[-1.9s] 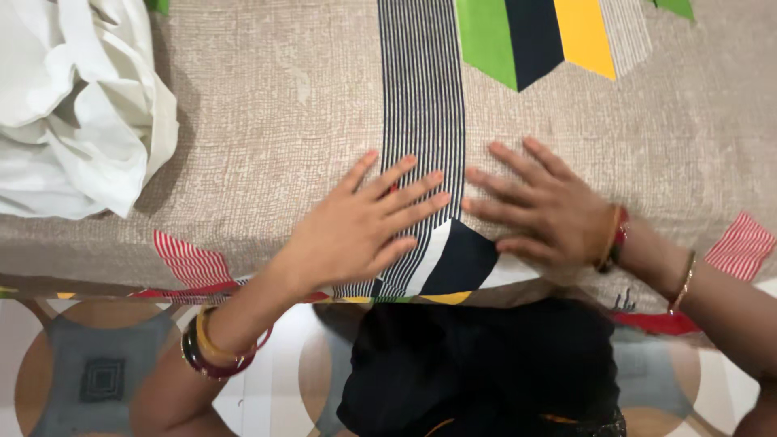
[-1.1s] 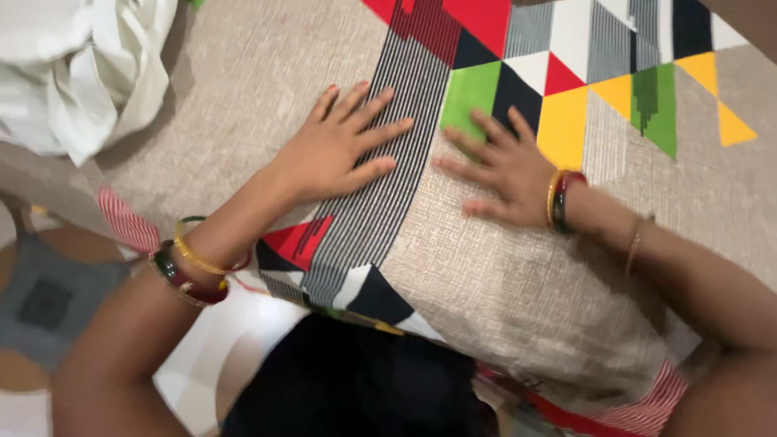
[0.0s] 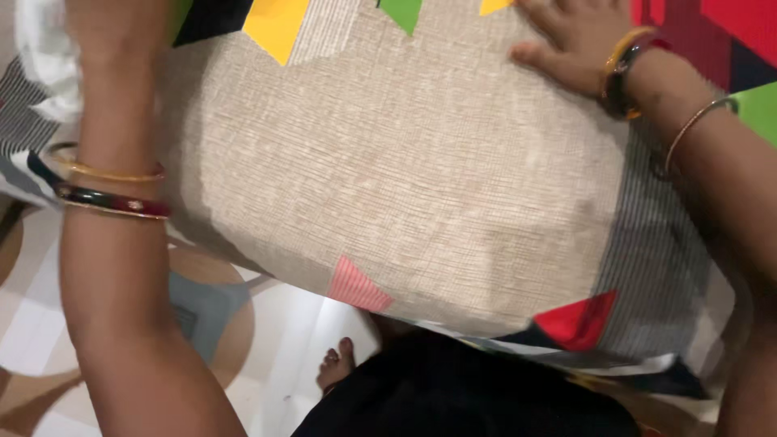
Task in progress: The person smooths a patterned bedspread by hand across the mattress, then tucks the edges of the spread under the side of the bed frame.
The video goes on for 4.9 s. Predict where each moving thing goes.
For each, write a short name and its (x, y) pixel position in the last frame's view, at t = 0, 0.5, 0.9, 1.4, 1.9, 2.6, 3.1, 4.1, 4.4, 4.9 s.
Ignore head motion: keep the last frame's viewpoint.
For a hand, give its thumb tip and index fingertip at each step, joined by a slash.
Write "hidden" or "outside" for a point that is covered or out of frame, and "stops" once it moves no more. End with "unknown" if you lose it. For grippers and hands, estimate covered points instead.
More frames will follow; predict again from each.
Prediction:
beige geometric-patterned bedspread: (401, 170) (417, 179) (376, 181) (452, 225) (452, 225) (409, 218) (415, 243) (408, 229) (410, 217) (435, 214)
right hand: (511, 63)/(511, 4) (456, 400)/(401, 328) (605, 142)/(636, 55) (545, 232)/(542, 158) (496, 318)/(491, 262) (516, 354)/(474, 330) (528, 306)/(524, 238) (465, 333)/(466, 298) (473, 353)/(476, 322) (464, 257)/(467, 183)

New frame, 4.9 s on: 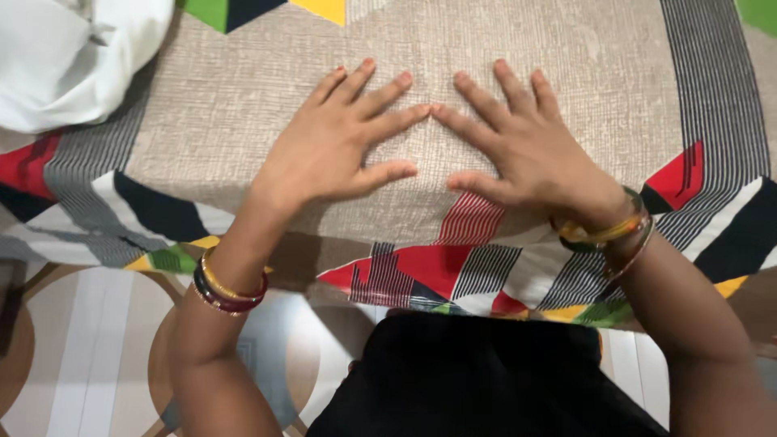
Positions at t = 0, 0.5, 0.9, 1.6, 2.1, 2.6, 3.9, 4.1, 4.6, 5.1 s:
crumpled white cloth: (70, 58) (70, 58) (70, 58) (70, 58) (70, 58) (70, 58) outside outside hidden hidden
beige geometric-patterned bedspread: (413, 152) (390, 154) (358, 157) (315, 152) outside outside outside outside outside outside
left hand: (416, 166)/(425, 96) (389, 215)/(415, 187) (377, 270)/(386, 231) (323, 202)/(349, 135) (375, 186)/(441, 103) (349, 145)/(416, 37) (412, 167)/(430, 55) (420, 96)/(431, 17) outside (287, 135)/(340, 77)
right hand: (455, 193)/(440, 113) (425, 254)/(407, 210) (428, 289)/(404, 243) (416, 331)/(349, 272) (544, 190)/(486, 111) (527, 152)/(465, 85) outside outside outside (413, 140)/(357, 82)

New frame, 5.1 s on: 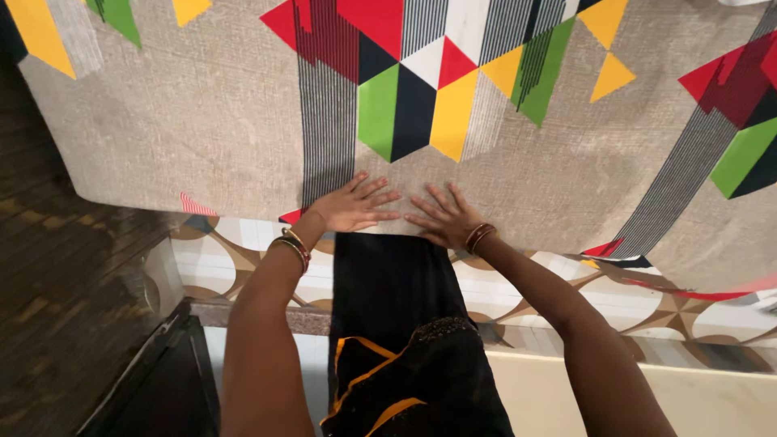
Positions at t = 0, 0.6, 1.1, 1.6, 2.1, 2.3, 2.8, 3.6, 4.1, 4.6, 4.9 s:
beige geometric-patterned bedspread: (413, 121) (404, 144) (435, 135) (414, 121) (395, 92) (373, 92) (387, 100) (359, 106) (378, 137) (372, 151) (379, 149)
left hand: (375, 230)/(400, 216) (372, 106)/(391, 73) (352, 244)/(368, 225) (326, 96)/(308, 57) (198, 156)/(166, 147) (199, 161)/(171, 150) (199, 166)/(170, 154) (195, 168)/(157, 163) (168, 172)/(138, 157) (281, 145)/(251, 111) (324, 196)/(320, 171)
right hand: (422, 238)/(406, 215) (435, 123)/(450, 83) (388, 269)/(373, 246) (367, 114)/(373, 75) (338, 127)/(338, 92) (394, 1)/outside (195, 136)/(176, 95) (155, 162)/(134, 116) (430, 182)/(463, 161) (371, 157)/(396, 128) (354, 210)/(363, 185)

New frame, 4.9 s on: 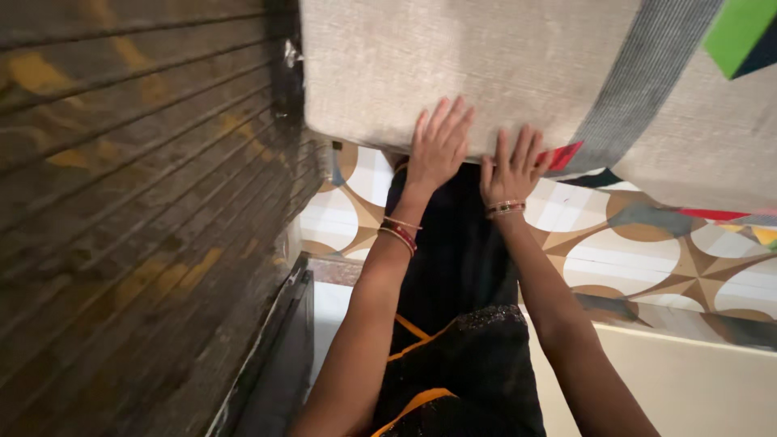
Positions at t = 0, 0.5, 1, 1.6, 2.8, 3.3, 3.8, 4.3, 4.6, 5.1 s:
beige geometric-patterned bedspread: (540, 87) (554, 97) (559, 104) (573, 99) (574, 96) (567, 105) (574, 111) stops
left hand: (464, 138)/(471, 108) (398, 195)/(404, 176) (394, 160)/(393, 142) (397, 162)/(395, 147) (393, 153)/(391, 140) (399, 151)/(393, 142) (404, 144)/(402, 136) (389, 167)/(388, 149) (385, 156)/(380, 140) (368, 161)/(350, 143)
right hand: (484, 158)/(504, 130) (430, 205)/(426, 172) (430, 181)/(444, 152) (433, 169)/(446, 158) (473, 166)/(479, 163) (401, 164)/(415, 144) (408, 192)/(408, 160) (409, 157)/(418, 142) (411, 185)/(410, 156) (401, 180)/(397, 154)

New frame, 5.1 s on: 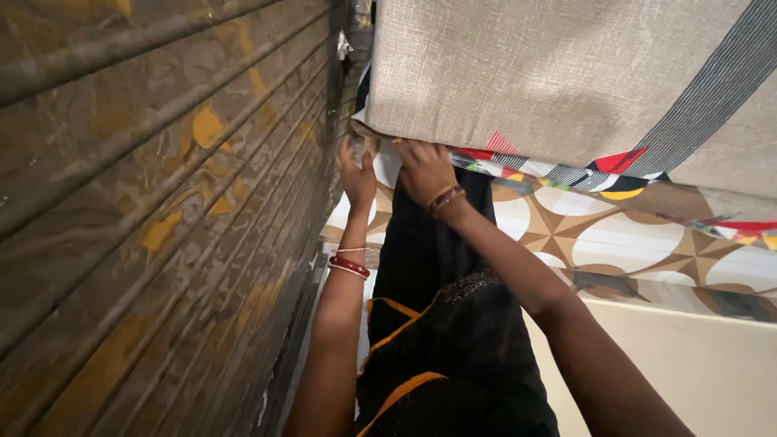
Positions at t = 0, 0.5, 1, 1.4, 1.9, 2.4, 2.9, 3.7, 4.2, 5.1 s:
beige geometric-patterned bedspread: (577, 95) (565, 99) (578, 111) (572, 107) (567, 104) (575, 106) (576, 87) (608, 80) (617, 34) outside
left hand: (366, 155)/(347, 138) (385, 152)/(374, 154) (381, 145)/(375, 123) (361, 134)/(362, 110) (385, 148)/(384, 136) (391, 137)/(382, 115) (346, 119)/(345, 107) (424, 96)/(398, 60) (376, 100)/(351, 64) (311, 15)/outside
right hand: (402, 173)/(397, 147) (403, 189)/(399, 151) (402, 168)/(408, 142) (403, 188)/(406, 150) (410, 173)/(421, 143) (410, 165)/(419, 144) (422, 156)/(425, 125) (464, 110)/(508, 68) (554, 104)/(610, 81) (528, 65)/(583, 18)

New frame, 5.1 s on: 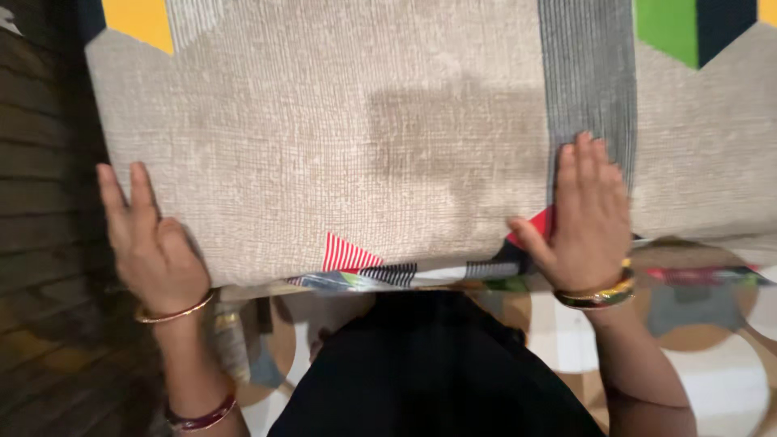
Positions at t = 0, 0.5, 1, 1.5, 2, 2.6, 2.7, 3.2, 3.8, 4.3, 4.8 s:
beige geometric-patterned bedspread: (431, 140) (379, 185) (352, 247) (360, 237) (404, 237) (383, 274) (370, 283) (333, 279) (363, 263) (351, 263) (314, 296)
left hand: (164, 217)/(134, 161) (141, 207)/(95, 159) (240, 349)/(222, 328) (243, 349)/(229, 319) (252, 334)/(234, 315) (262, 363)/(230, 347) (262, 361)/(224, 346) (86, 321)/(24, 270) (68, 338)/outside (108, 324)/(104, 298) (80, 339)/(82, 301)
right hand: (509, 218)/(571, 148) (569, 182)/(627, 121) (272, 394)/(240, 373) (241, 385)/(238, 331) (259, 354)/(245, 327) (261, 401)/(240, 367) (250, 406)/(228, 380) (318, 285)/(341, 213) (156, 244)/(154, 152) (68, 338)/outside outside/(174, 363)

